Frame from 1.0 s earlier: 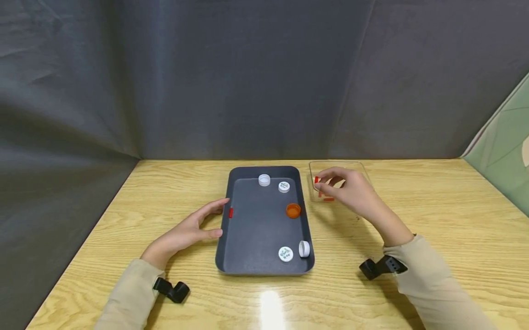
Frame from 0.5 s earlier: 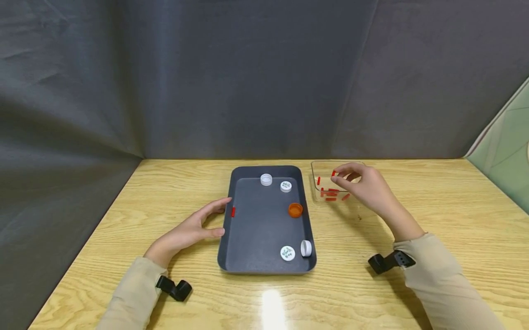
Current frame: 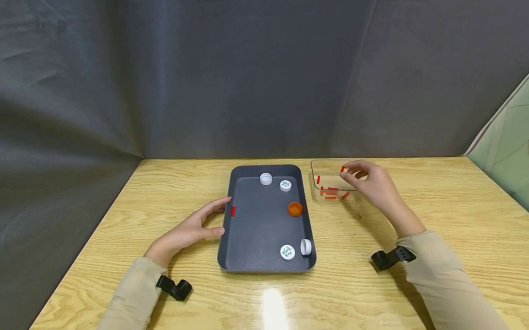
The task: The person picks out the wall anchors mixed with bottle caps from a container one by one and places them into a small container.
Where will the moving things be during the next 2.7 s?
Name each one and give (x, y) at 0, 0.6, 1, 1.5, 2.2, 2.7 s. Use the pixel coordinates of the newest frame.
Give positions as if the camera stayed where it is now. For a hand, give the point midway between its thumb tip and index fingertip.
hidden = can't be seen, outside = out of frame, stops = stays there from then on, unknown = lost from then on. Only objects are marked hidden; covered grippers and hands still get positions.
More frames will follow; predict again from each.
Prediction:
red wall anchor: (342, 170) (325, 181) (325, 181) (325, 181) (325, 181) hidden
right hand: (348, 170) (351, 169) (350, 169) (344, 170) (324, 168) (296, 168)

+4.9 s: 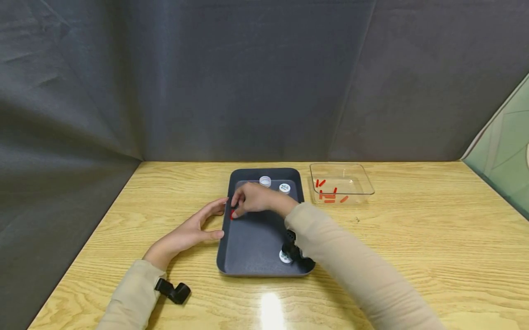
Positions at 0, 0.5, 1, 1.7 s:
red wall anchor: (233, 214) (233, 212) (234, 210) (247, 202)

